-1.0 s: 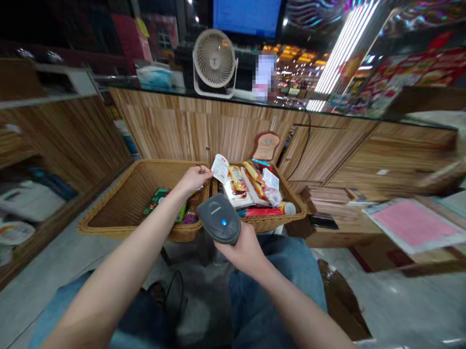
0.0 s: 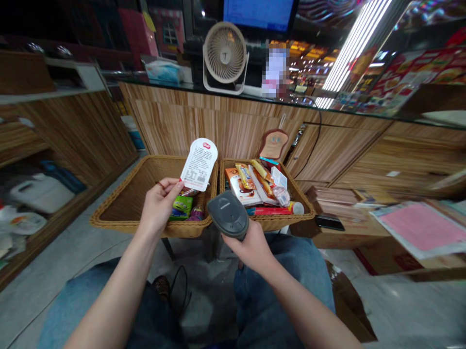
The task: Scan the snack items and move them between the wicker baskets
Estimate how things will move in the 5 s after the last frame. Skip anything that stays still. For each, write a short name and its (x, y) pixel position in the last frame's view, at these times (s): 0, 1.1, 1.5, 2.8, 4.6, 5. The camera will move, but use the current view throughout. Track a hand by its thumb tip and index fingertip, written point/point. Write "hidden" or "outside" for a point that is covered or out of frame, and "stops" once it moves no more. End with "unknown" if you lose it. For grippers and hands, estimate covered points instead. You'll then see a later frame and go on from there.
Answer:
rounded white-backed snack pack: (199, 164) (194, 207) stops
orange snack bar: (245, 177) (244, 175) (234, 173) (189, 177) hidden hidden
orange snack bar: (261, 171) (261, 171) (261, 171) (261, 171) (241, 168) (202, 179)
left hand: (186, 183)/(182, 184) (248, 191)/(252, 179) (235, 177)/(237, 172) (171, 174)/(179, 176) (240, 167)/(234, 175) (198, 183)/(197, 184)

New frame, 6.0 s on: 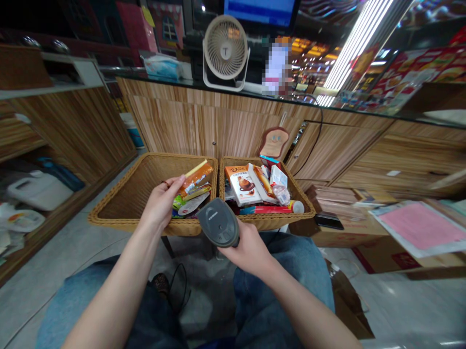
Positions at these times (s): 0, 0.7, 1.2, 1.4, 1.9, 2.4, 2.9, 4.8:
gray barcode scanner: (219, 223) (224, 223) (227, 222) (228, 221) (232, 214) (230, 216) (235, 220) (237, 214)
white and orange chocolate box: (242, 184) (242, 184) (243, 181) (245, 183) (210, 171) (200, 168) hidden hidden
left hand: (188, 177)/(186, 180) (228, 198)/(237, 187) (239, 193)/(245, 193) (232, 188)/(241, 184) (197, 184)/(206, 172) (184, 179)/(193, 168) (215, 189)/(222, 174) (213, 186)/(212, 172)
right hand: (217, 241)/(216, 233) (221, 242)/(223, 232) (224, 241)/(226, 231) (225, 240)/(227, 232) (226, 234)/(225, 227) (225, 236)/(225, 230) (230, 240)/(234, 237) (228, 231)/(230, 236)

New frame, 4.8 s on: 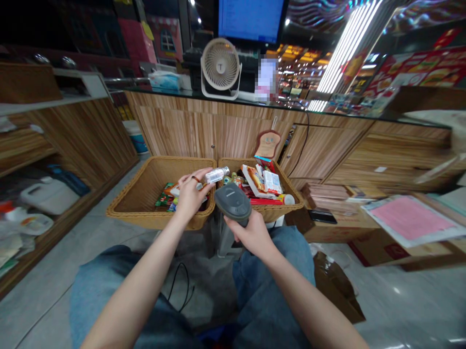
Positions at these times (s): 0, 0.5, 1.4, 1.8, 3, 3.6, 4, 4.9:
gray barcode scanner: (233, 203) (235, 203) (248, 201) (243, 201) hidden (242, 202) (242, 203) (235, 204)
red and white Kinder box: (272, 181) (272, 181) (275, 179) (243, 169) (207, 184) stops
orange snack bar: (256, 178) (256, 178) (256, 178) (256, 178) (256, 178) (253, 177) (250, 175) (213, 171)
left hand: (213, 182)/(211, 170) (206, 181)/(202, 166) (264, 193)/(267, 167) (227, 183)/(227, 160) (203, 176)/(187, 153) (253, 188)/(265, 189) (242, 182)/(250, 179) (205, 178)/(202, 172)
right hand: (226, 216)/(228, 222) (232, 219)/(232, 218) (241, 216)/(246, 222) (235, 216)/(239, 221) unknown

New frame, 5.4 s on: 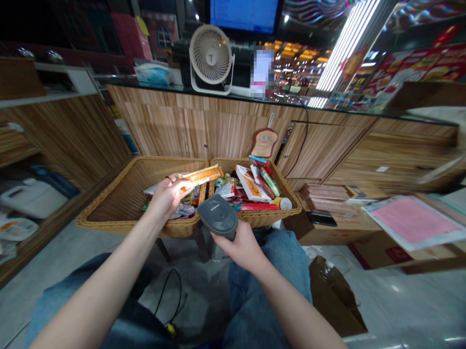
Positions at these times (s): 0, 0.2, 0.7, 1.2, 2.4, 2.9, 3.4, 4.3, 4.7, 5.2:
gray barcode scanner: (218, 215) (219, 215) (221, 215) (228, 214) (236, 206) (238, 206) (234, 210) (246, 210) (246, 209) (239, 208)
orange snack bar: (199, 176) (192, 174) (181, 181) (181, 181) hidden hidden hidden hidden hidden hidden
white and orange chocolate box: (250, 184) (250, 184) (250, 184) (259, 187) (209, 171) (203, 169) (191, 174) (170, 183) stops
red and blue biscuit stick box: (258, 160) (258, 160) (258, 160) (258, 160) hidden hidden hidden (265, 162) (261, 157) (217, 159)
left hand: (192, 184)/(181, 183) (186, 179)/(180, 174) (200, 181)/(199, 167) (248, 193)/(256, 190) (196, 181)/(199, 172) (189, 175)/(191, 167) unknown
right hand: (214, 234)/(216, 233) (215, 234)/(216, 230) (217, 234)/(216, 230) (222, 233)/(225, 231) (227, 223)/(230, 227) (228, 221)/(231, 228) (225, 227)/(229, 234) (235, 225)/(239, 231) (235, 224)/(239, 232) (230, 224)/(232, 221)

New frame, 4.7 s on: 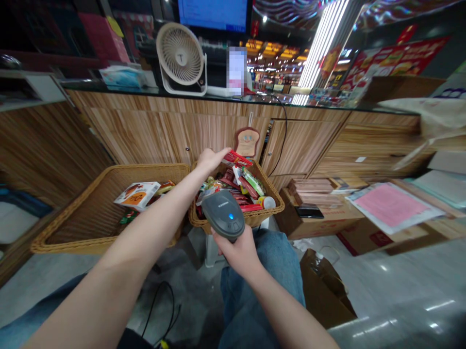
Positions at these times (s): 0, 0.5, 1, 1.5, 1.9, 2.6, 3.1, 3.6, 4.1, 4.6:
gray barcode scanner: (224, 214) (217, 214) (210, 218) (209, 221) (213, 222) (215, 221) (216, 218) (206, 219) stops
red and blue biscuit stick box: (237, 159) (181, 167) (160, 172) (141, 225) stops
rounded green and white snack pack: (252, 181) (252, 181) (252, 181) (252, 181) (252, 181) (250, 182) (221, 169) (185, 167) (167, 165) hidden
left hand: (231, 149)/(220, 159) (164, 160)/(180, 175) (148, 168)/(169, 183) unknown
right hand: (212, 231)/(217, 240) (208, 232)/(211, 228) (202, 236)/(204, 230) (203, 239)/(204, 232) (206, 239)/(209, 235) (208, 237)/(212, 235) (208, 236)/(213, 235) (202, 237)/(203, 233) stops

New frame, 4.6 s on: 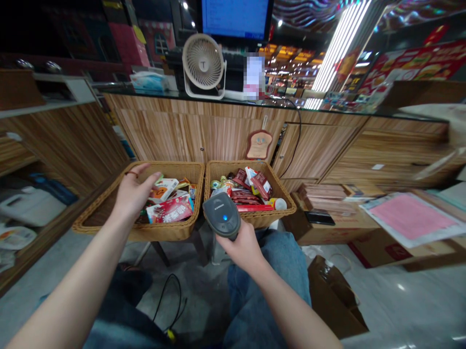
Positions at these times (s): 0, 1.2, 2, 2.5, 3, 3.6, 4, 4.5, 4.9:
gray barcode scanner: (222, 214) (228, 214) (236, 207) (236, 207) (232, 209) (236, 210) (240, 211) (239, 210) (235, 209)
red and white Kinder box: (250, 175) (251, 176) (220, 181) (195, 180) (163, 211) (163, 211) (163, 211) (163, 211) hidden
dark red snack pack: (262, 185) (262, 185) (262, 185) (262, 185) (262, 185) (262, 185) (262, 185) (261, 181) (231, 172)
right hand: (218, 232)/(218, 228) (223, 231)/(225, 229) (223, 220)/(231, 239) (223, 221)/(231, 242) (219, 226)/(228, 241) (226, 227)/(232, 236) (228, 226)/(235, 236) (228, 225)/(234, 234) (225, 225)/(230, 231)

